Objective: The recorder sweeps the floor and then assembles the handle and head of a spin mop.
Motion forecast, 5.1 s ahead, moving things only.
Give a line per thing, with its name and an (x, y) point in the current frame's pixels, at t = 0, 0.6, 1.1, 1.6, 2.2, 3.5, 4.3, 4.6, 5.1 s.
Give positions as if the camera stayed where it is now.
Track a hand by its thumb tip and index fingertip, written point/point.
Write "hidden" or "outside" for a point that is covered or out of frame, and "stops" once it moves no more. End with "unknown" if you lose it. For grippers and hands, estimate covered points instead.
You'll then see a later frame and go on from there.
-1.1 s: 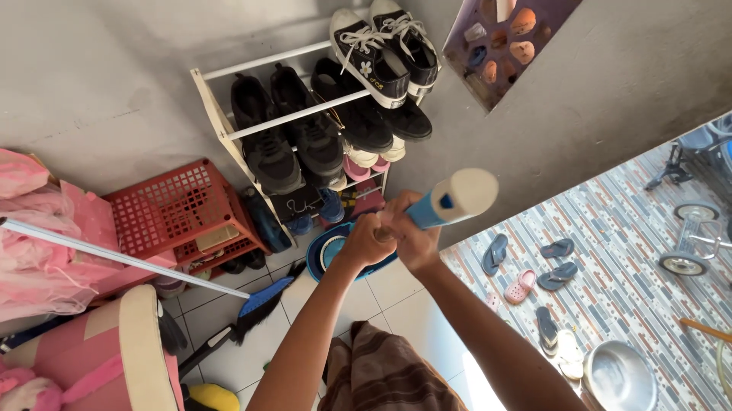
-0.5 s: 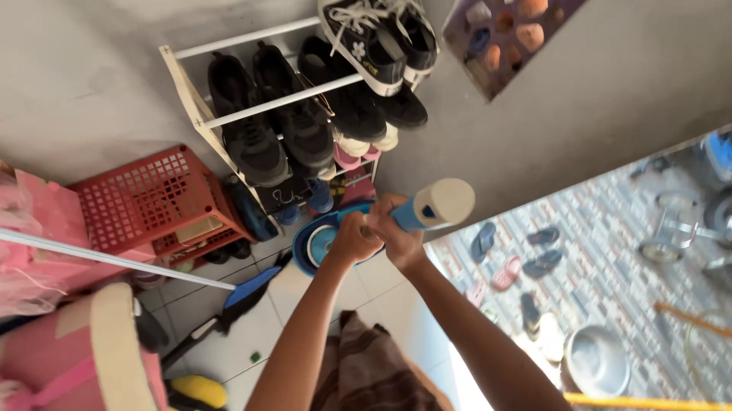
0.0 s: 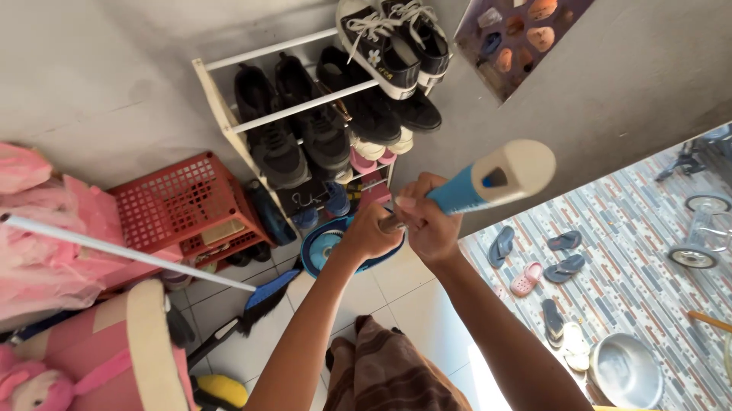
spin mop with steel pole and blue-and-cream grip: (393, 221) (356, 240) (347, 232) (348, 242) (354, 278) (366, 213) (369, 226) (366, 226) (366, 231)
left hand: (400, 231)/(384, 234) (366, 239)/(359, 246) (367, 229)/(360, 233) (373, 235)/(370, 218) (374, 258)/(367, 238) (390, 215)/(385, 213) (392, 223)/(377, 229) (386, 222)/(366, 229) (379, 234)/(370, 239)
right hand: (409, 203)/(425, 212) (345, 226)/(363, 242) (330, 203)/(350, 220) (328, 236)/(353, 244) (335, 241)/(350, 247) (336, 163)/(365, 196) (376, 198)/(391, 211) (361, 203)/(376, 213) (378, 213)/(391, 224)

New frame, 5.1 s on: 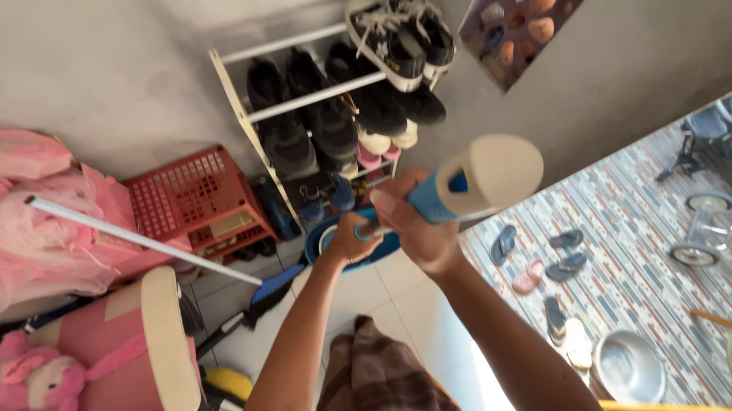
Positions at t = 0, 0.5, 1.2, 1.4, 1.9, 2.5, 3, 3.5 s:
spin mop with steel pole and blue-and-cream grip: (371, 229) (368, 237) (337, 254) (344, 254) (353, 223) (309, 163) (315, 161) (397, 188)
left hand: (382, 236)/(374, 241) (375, 245)/(371, 245) (361, 253)/(348, 264) (363, 253)/(353, 262) (365, 224)/(366, 222) (334, 152)/(322, 180) (342, 132)/(325, 168) (441, 165)/(419, 198)
right hand: (384, 204)/(397, 214) (400, 210)/(417, 222) (334, 245)/(362, 257) (357, 248)/(379, 261) (348, 219)/(361, 190) (305, 229)/(309, 195) (316, 209)/(318, 178) (382, 241)/(391, 206)

